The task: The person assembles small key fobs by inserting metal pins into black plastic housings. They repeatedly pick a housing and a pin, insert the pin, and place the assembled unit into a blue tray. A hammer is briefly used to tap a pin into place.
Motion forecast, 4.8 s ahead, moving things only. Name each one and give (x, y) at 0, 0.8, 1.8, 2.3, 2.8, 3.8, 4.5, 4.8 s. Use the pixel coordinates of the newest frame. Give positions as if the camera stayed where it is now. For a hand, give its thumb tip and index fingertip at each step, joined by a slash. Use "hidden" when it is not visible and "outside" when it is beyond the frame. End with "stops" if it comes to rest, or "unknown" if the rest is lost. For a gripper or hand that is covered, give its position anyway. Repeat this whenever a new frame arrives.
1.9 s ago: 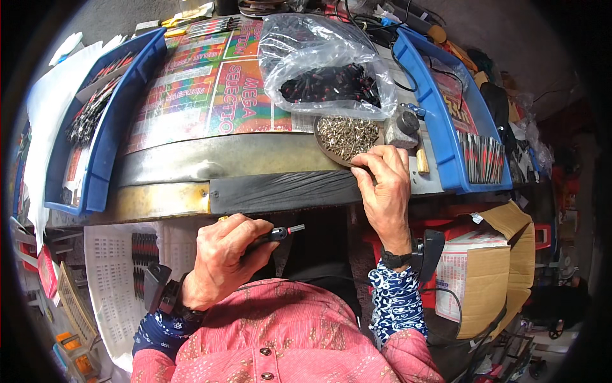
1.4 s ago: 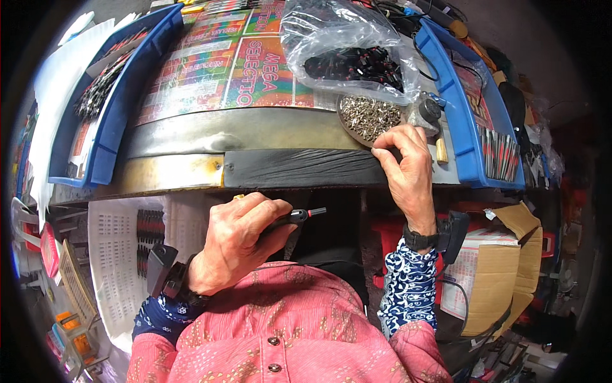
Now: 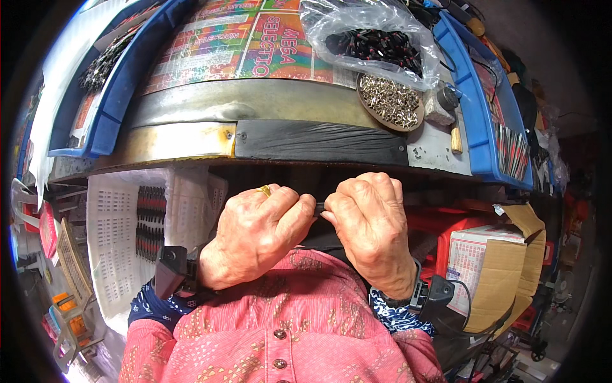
assembled metal tool with black plastic head: (318, 208) (319, 204) (316, 204) (325, 194) (318, 188) (311, 192) (316, 200) (316, 200)
left hand: (305, 220)/(309, 201) (306, 218)/(311, 199) (305, 218)/(312, 198) (315, 207)/(320, 189) (310, 199)/(313, 179) (306, 205)/(303, 187) (307, 215)/(308, 195) (307, 215)/(307, 196)
right hand: (332, 215)/(334, 201) (317, 209)/(318, 200) (319, 201)/(320, 200) (327, 194)/(330, 188) (390, 138)/(399, 121) (390, 136)/(394, 136) (333, 203)/(342, 200) (330, 202)/(340, 198)

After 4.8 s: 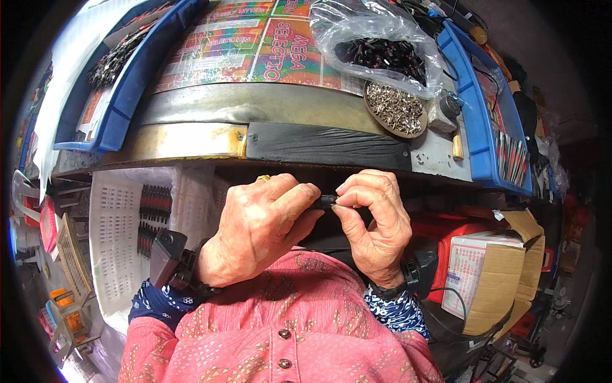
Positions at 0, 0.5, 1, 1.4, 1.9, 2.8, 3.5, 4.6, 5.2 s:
right hand: (336, 203)/(346, 200) (331, 204)/(338, 196) (329, 206)/(331, 186) (324, 203)/(329, 191) (339, 206)/(329, 193) (327, 201)/(332, 202) (327, 191)/(327, 195) (320, 197)/(323, 190) (337, 199)/(323, 190)

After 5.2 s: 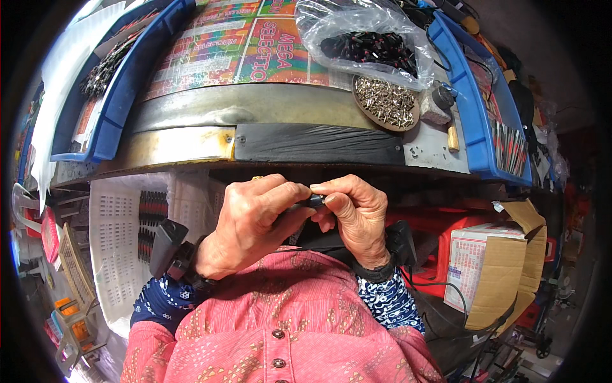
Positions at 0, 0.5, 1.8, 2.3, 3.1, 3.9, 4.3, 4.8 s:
assembled metal tool with black plastic head: (312, 201) (311, 200) (315, 181) hidden hidden (246, 19) (247, 4) outside
left hand: (303, 211)/(306, 194) (304, 212)/(306, 192) (306, 199)/(314, 179) (308, 194)/(301, 181) (316, 188)/(307, 177) (236, 29)/(238, 20) (234, 10)/(238, 6) (244, 2)/outside
right hand: (328, 198)/(314, 188) (316, 197)/(313, 188) (324, 177)/(322, 179) (322, 167)/(318, 172) (325, 161)/(324, 165) (370, 131)/(364, 130) (367, 113)/(364, 111) (353, 124)/(353, 119)

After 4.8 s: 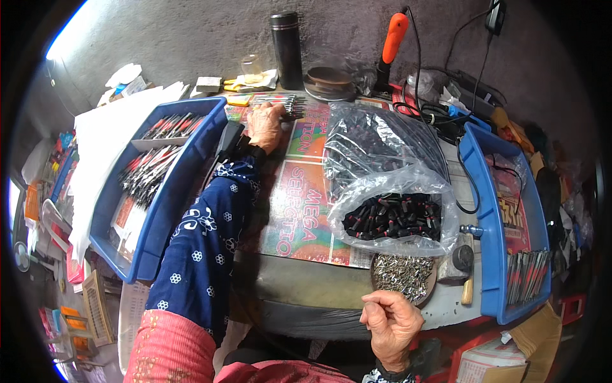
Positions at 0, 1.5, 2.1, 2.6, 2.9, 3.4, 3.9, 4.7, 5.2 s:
assembled metal tool with black plastic head: (285, 116) (269, 119) stops
metal compass leg with black tip: hidden hidden hidden hidden hidden hidden hidden (206, 250) (303, 339)
pointed metal compass leg: hidden hidden hidden hidden hidden hidden hidden (540, 274) (363, 352)
left hand: (276, 117)/(283, 113) (132, 154)/(139, 143) (157, 154)/(159, 152) (169, 138)/(168, 140) (166, 132)/(162, 134) (160, 132)/(159, 132) (165, 139)/(160, 143) (205, 258)/(215, 251) (298, 351)/(305, 343)
right hand: (364, 303)/(366, 297) outside/(388, 362) (391, 325)/(391, 316) (504, 235)/(500, 239) (536, 229)/(532, 233) (517, 251)/(521, 240) (520, 255)/(519, 254) (534, 267)/(535, 253) (356, 352)/(355, 353)

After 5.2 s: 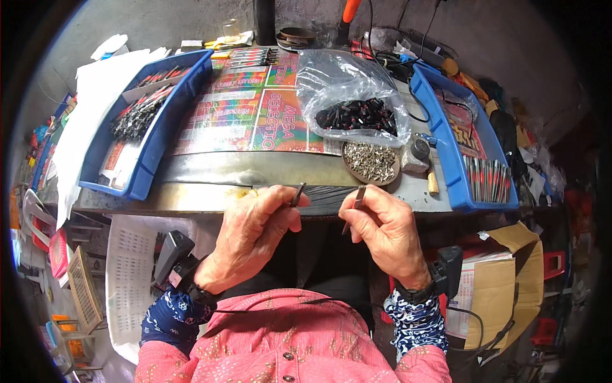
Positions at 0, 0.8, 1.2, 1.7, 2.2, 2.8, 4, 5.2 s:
metal compass leg with black tip: (297, 195) (298, 236) (300, 234) (304, 235) (305, 229) (320, 163) (328, 132) (320, 170)
pointed metal compass leg: (354, 208) (311, 238) (309, 237) (312, 237) (313, 233) (328, 168) (335, 138) (326, 172)
left hand: (293, 211)/(300, 201) (300, 232)/(303, 229) (301, 233)/(307, 229) (305, 234)/(311, 230) (306, 229)/(314, 225) (320, 162)/(327, 158) (336, 124)/(337, 125) (327, 151)/(327, 154)
right hand: (347, 208)/(347, 211) (303, 248)/(302, 204) (301, 248)/(300, 206) (304, 249)/(303, 207) (303, 244)/(303, 201) (314, 181)/(316, 131) (320, 143)/(318, 101) (315, 166)/(309, 145)

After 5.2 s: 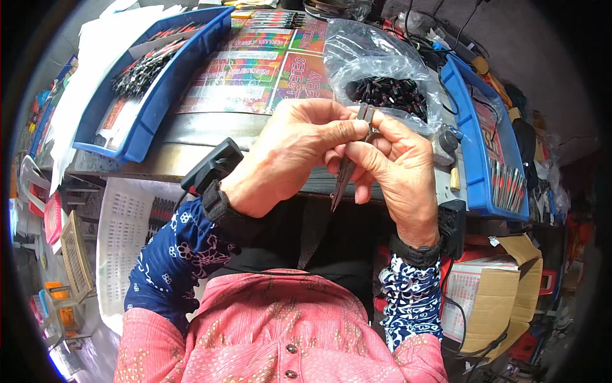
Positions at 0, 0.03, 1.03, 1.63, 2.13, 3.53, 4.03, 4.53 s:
metal compass leg with black tip: (353, 146) (352, 146) (339, 163) (349, 161) (404, 157) (468, 104) stops
pointed metal compass leg: (359, 149) (358, 150) (343, 166) (353, 168) (409, 176) (475, 109) stops
left hand: (364, 125)/(363, 129) (364, 125)/(362, 129) (348, 137)/(350, 145) (357, 146)/(358, 147) (422, 167)/(420, 169) (476, 120)/(475, 116) stops
right hand: (348, 140)/(342, 116) (346, 141)/(340, 117) (335, 155)/(331, 144) (347, 167)/(344, 139) (406, 177)/(411, 139) (443, 171)/(458, 160) stops

